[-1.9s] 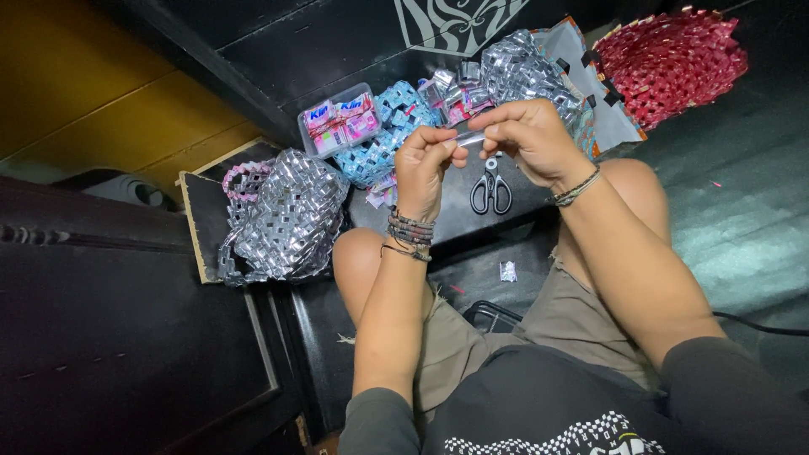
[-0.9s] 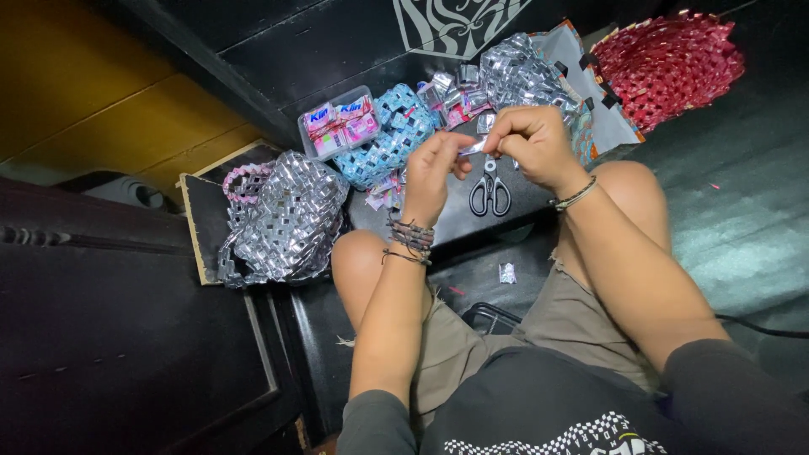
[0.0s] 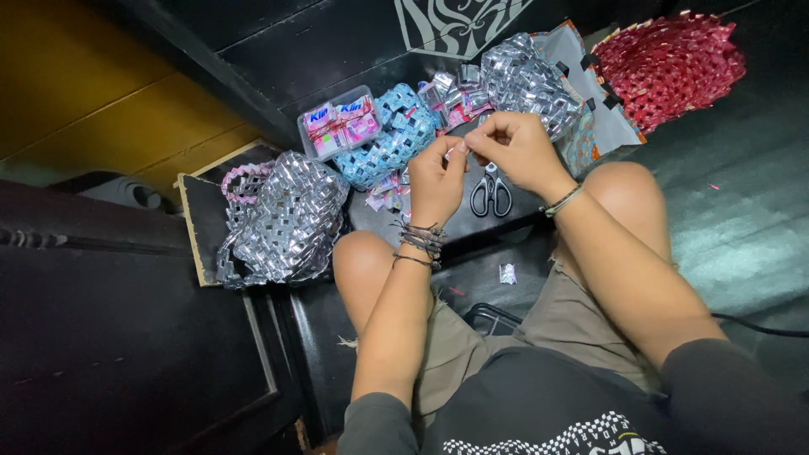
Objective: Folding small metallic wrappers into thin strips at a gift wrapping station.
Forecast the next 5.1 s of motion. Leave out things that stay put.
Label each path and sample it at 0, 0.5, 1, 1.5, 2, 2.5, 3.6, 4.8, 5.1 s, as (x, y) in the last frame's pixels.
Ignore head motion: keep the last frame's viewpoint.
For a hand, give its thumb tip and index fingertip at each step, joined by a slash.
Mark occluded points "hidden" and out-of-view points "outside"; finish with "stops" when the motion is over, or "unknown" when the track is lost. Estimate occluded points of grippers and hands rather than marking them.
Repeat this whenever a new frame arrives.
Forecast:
small silver foil wrapper: (464, 143) (474, 134) (465, 141) (470, 144) (473, 146) (474, 148) (465, 138) (461, 128) (453, 130)
left hand: (462, 143)/(470, 153) (474, 147)/(463, 125) (457, 140)/(458, 135) (454, 146)/(457, 137) (449, 153)/(458, 149) (464, 148)/(469, 153) (448, 132)/(465, 147) stops
right hand: (472, 140)/(472, 141) (488, 114)/(494, 129) (471, 137)/(471, 130) (493, 135)/(485, 126) (500, 143)/(488, 142) (492, 146)/(482, 155) (477, 127)/(482, 132) (463, 121)/(465, 129) (461, 122)/(464, 126)

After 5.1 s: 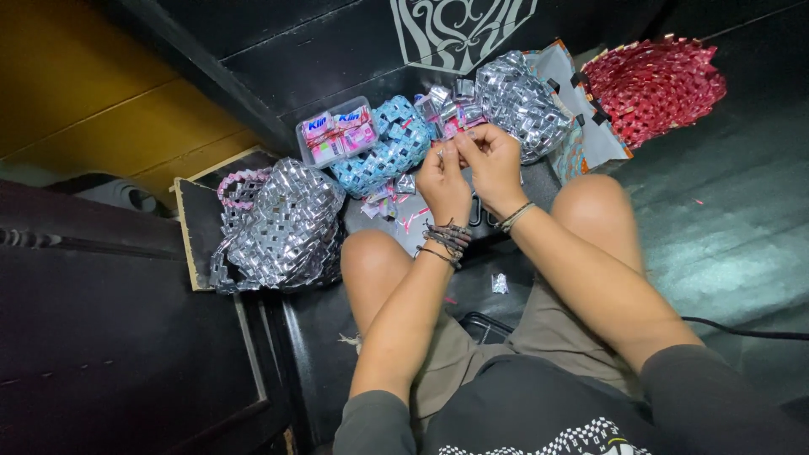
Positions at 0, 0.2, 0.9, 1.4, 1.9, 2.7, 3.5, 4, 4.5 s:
left hand: (449, 144)/(462, 154) (445, 141)/(460, 148) (442, 142)/(460, 132) (445, 143)/(446, 134) (449, 146)/(455, 141) (438, 148)/(449, 151) (454, 147)/(459, 153) (461, 152)/(460, 142) (460, 154)/(449, 133)
right hand: (459, 135)/(462, 140) (462, 127)/(461, 138) (489, 118)/(481, 140) (471, 135)/(467, 126) (484, 134)/(489, 124) (460, 149)/(443, 144) (462, 154)/(470, 157) (474, 141)/(477, 149) (471, 145)/(475, 155)

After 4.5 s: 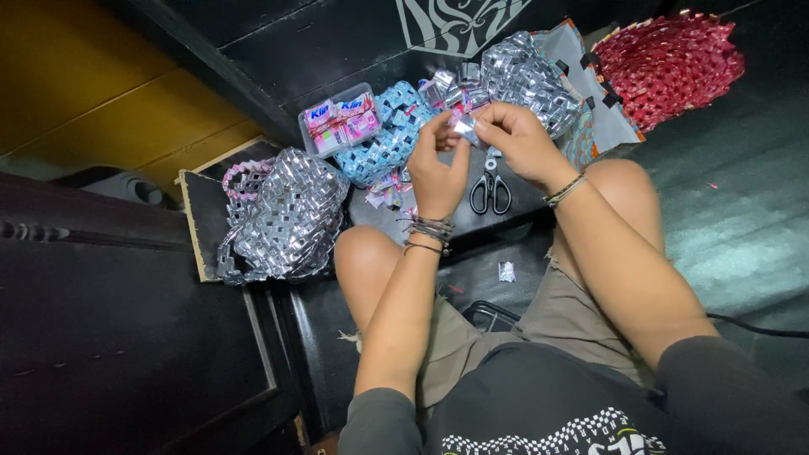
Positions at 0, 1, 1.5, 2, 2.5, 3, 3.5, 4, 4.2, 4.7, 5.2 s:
small silver foil wrapper: (465, 128) (474, 133) (477, 140) (480, 170) (480, 155) (466, 135) (465, 145) (467, 138) (471, 138) (470, 140) (461, 138)
left hand: (463, 136)/(451, 114) (456, 139)/(454, 128) (462, 143)/(468, 134) (464, 178)/(464, 174) (454, 169)/(457, 162) (455, 141)/(459, 147) (457, 149)/(458, 158) (454, 139)/(459, 142) (460, 140)/(464, 140) (457, 141)/(460, 147) (461, 143)/(459, 135)
right hand: (475, 127)/(479, 138) (492, 122)/(487, 117) (488, 124)/(483, 126) (502, 171)/(509, 170) (520, 158)/(502, 154) (479, 138)/(474, 133) (475, 147)/(482, 144) (481, 139)/(476, 131) (477, 145)/(477, 132) (483, 136)/(481, 139) (477, 137)/(472, 128)

